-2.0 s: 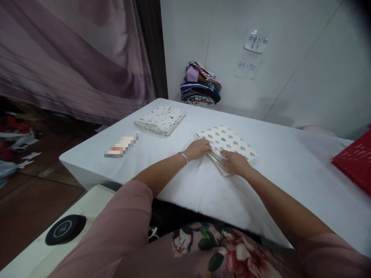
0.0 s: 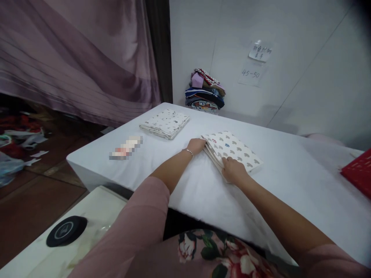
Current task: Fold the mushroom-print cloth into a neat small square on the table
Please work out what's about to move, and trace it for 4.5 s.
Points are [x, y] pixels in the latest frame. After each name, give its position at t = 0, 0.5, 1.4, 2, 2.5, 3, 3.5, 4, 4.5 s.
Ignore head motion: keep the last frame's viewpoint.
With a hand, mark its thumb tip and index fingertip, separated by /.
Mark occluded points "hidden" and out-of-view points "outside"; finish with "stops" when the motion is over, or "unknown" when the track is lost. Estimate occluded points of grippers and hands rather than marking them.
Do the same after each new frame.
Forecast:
left hand: [203, 145]/[204, 146] [202, 145]/[202, 147] [201, 146]/[204, 145] [200, 144]/[203, 144] [200, 144]/[202, 144] [204, 141]/[200, 140] [218, 146]/[217, 141] [225, 149]/[222, 142] [225, 150]/[222, 143]
right hand: [225, 168]/[224, 164] [229, 168]/[223, 160] [226, 169]/[224, 159] [224, 171]/[223, 161] [225, 171]/[223, 162] [225, 172]/[222, 163] [226, 175]/[221, 165] [223, 182]/[221, 169] [259, 157]/[259, 155]

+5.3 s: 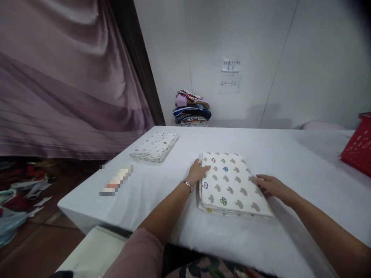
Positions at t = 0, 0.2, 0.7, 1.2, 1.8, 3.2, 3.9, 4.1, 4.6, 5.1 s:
left hand: [210, 167]/[202, 160] [208, 167]/[199, 160] [218, 161]/[212, 155] [212, 176]/[206, 176] [211, 174]/[205, 180] [211, 174]/[206, 179] [208, 175]/[207, 181] [210, 173]/[208, 178] [212, 166]/[211, 171] [210, 166]/[210, 171]

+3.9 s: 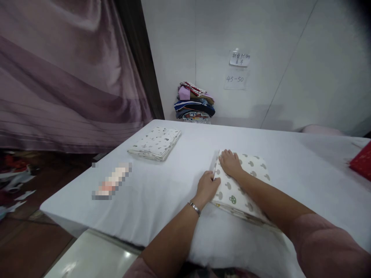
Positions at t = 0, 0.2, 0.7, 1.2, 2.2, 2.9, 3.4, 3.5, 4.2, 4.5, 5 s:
white mushroom-print cloth: [243, 185] [243, 185] [242, 183] [243, 186] [244, 184] [243, 184] [245, 185] [245, 187] [248, 180] [248, 189] [249, 191]
left hand: [218, 179]/[217, 185] [220, 177]/[218, 182] [221, 169]/[220, 174] [219, 169]/[218, 175] [218, 169]/[218, 172] [218, 169]/[212, 162] [259, 235]/[257, 205] [262, 244]/[258, 209] [243, 212]/[252, 191] [235, 212]/[250, 199] [234, 207]/[248, 193]
right hand: [220, 158]/[221, 153] [222, 159]/[221, 157] [226, 175]/[224, 168] [227, 162]/[225, 155] [225, 155]/[225, 149] [257, 171]/[260, 167] [261, 171]/[260, 169] [260, 171]/[255, 170] [268, 167]/[263, 165] [277, 180]/[274, 180] [276, 180]/[275, 172]

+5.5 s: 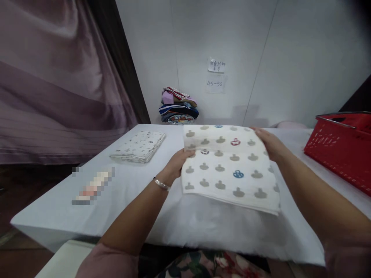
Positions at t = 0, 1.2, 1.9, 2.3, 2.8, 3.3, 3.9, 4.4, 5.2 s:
white mushroom-print cloth: [228, 166] [209, 165] [207, 164] [209, 167] [209, 164] [210, 163] [209, 165] stops
left hand: [197, 154]/[198, 151] [190, 167]/[184, 169] [190, 170]/[181, 163] [191, 173]/[183, 165] [202, 182]/[203, 176] [202, 181]/[203, 177] [201, 184]/[202, 182] [207, 173]/[206, 165] [199, 159]/[195, 153]

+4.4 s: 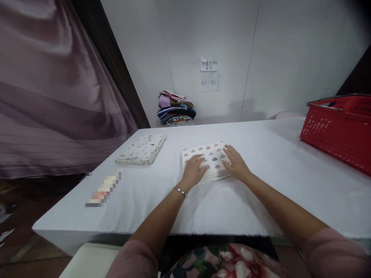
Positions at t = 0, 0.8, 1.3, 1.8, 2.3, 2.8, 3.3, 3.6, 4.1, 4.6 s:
left hand: [206, 167]/[205, 161] [199, 156]/[195, 151] [185, 157]/[185, 156] [185, 171]/[185, 176] [186, 170]/[187, 172] [187, 169]/[187, 175] [190, 171]/[186, 175] [189, 170]/[186, 174] [187, 175]/[186, 176] [189, 168]/[186, 174]
right hand: [224, 161]/[222, 150] [210, 153]/[214, 146] [212, 154]/[215, 147] [202, 162]/[201, 159] [190, 180]/[188, 172] [196, 167]/[196, 166] [193, 170]/[191, 167] [194, 172]/[190, 168] [195, 177]/[187, 173] [196, 179]/[191, 172]

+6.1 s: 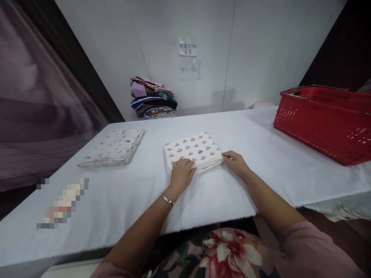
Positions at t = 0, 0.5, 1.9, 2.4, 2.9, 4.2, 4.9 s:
left hand: [195, 168]/[195, 164] [215, 162]/[215, 157] [217, 156]/[220, 151] [216, 157]/[218, 157] [220, 158]/[219, 160] [218, 161]/[221, 160] [213, 160]/[214, 158]

